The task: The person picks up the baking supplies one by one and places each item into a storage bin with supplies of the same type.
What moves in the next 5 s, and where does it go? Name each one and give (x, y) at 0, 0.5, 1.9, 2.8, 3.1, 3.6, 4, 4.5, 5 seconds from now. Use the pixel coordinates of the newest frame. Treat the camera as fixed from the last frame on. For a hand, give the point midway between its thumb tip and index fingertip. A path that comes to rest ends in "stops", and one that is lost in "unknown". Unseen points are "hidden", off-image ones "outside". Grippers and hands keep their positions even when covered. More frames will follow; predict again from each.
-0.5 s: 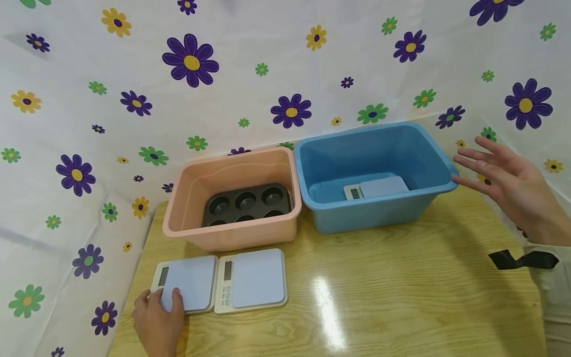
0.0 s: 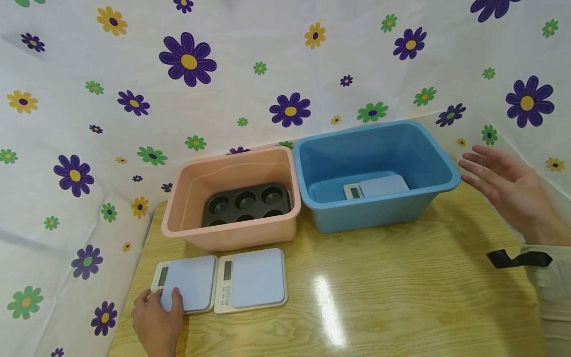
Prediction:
white digital kitchen scale: (184, 285) (184, 285) (184, 285) (181, 288) (180, 289) (178, 289) (192, 287) (202, 282) (217, 276)
left hand: (172, 290) (172, 289) (172, 290) (162, 283) (164, 286) (158, 288) (168, 286) (178, 283) (192, 274)
right hand: (469, 158) (450, 170) (432, 185) stops

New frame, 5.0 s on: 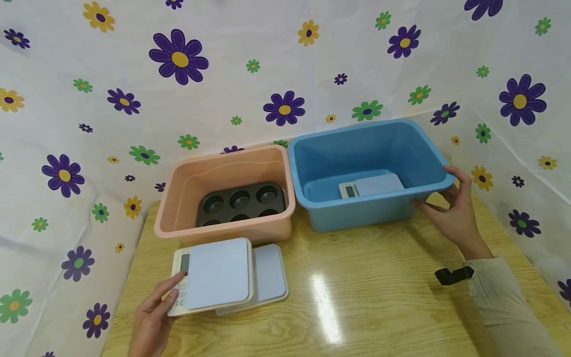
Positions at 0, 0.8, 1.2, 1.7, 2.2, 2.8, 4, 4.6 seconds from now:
white digital kitchen scale: (211, 277) (242, 263) (248, 262) (264, 259) (279, 258) (298, 260) (343, 238) (362, 198)
left hand: (186, 275) (213, 263) (218, 263) (232, 258) (248, 256) (262, 257) (293, 232) (305, 199)

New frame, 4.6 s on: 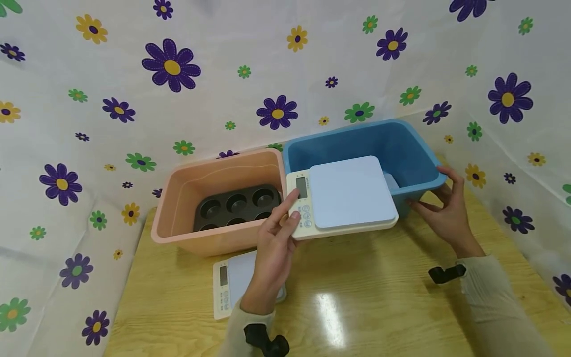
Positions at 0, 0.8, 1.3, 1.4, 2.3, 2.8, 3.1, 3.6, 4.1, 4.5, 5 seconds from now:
white digital kitchen scale: (341, 197) (358, 171) (362, 164) (363, 162) (372, 162) (330, 185) stops
left hand: (298, 200) (320, 174) (331, 165) (332, 164) (347, 161) (340, 163) (333, 161) (298, 164) (256, 183) (228, 205) (190, 227)
right hand: (422, 183) (422, 184) (422, 183) (422, 183) (421, 185) (421, 184) (421, 184) (420, 185) (427, 178) (429, 170) (432, 167)

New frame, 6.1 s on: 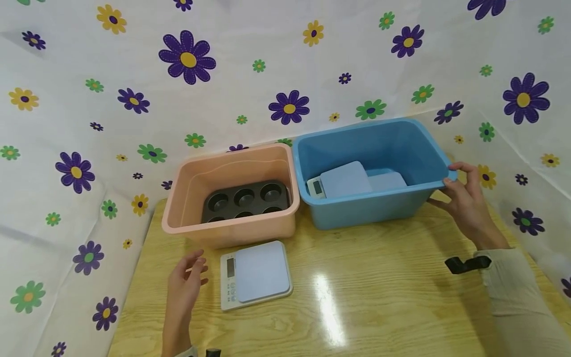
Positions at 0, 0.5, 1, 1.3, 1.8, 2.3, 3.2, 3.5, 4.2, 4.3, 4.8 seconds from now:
white digital kitchen scale: (256, 275) (256, 275) (256, 275) (256, 275) (253, 275) (258, 277) (270, 283) (273, 287) (280, 278) (281, 278) (285, 269)
left hand: (206, 251) (220, 263) (228, 264) (232, 263) (241, 269) (243, 271) (243, 272) (247, 274) (245, 264) (244, 262) (243, 253)

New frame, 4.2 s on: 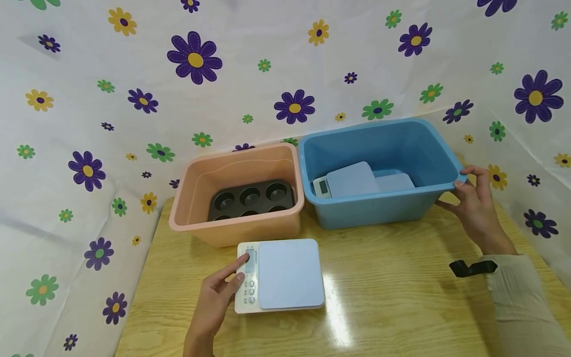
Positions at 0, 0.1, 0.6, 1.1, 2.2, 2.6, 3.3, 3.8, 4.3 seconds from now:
white digital kitchen scale: (279, 276) (280, 276) (283, 265) (289, 241) (317, 198) (327, 184) (351, 161) (353, 156) (358, 161)
left hand: (249, 262) (248, 261) (247, 251) (251, 231) (272, 191) (284, 177) (312, 154) (317, 149) (326, 152)

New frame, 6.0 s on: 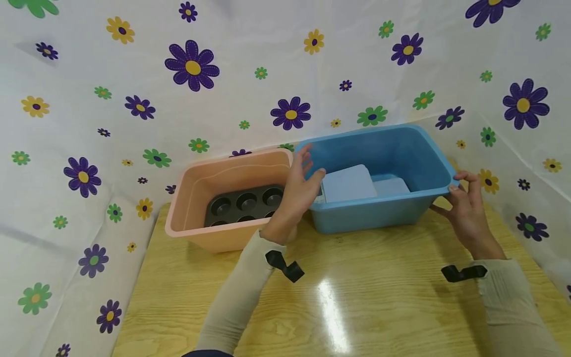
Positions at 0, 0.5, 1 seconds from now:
left hand: (317, 156) (296, 157) unknown

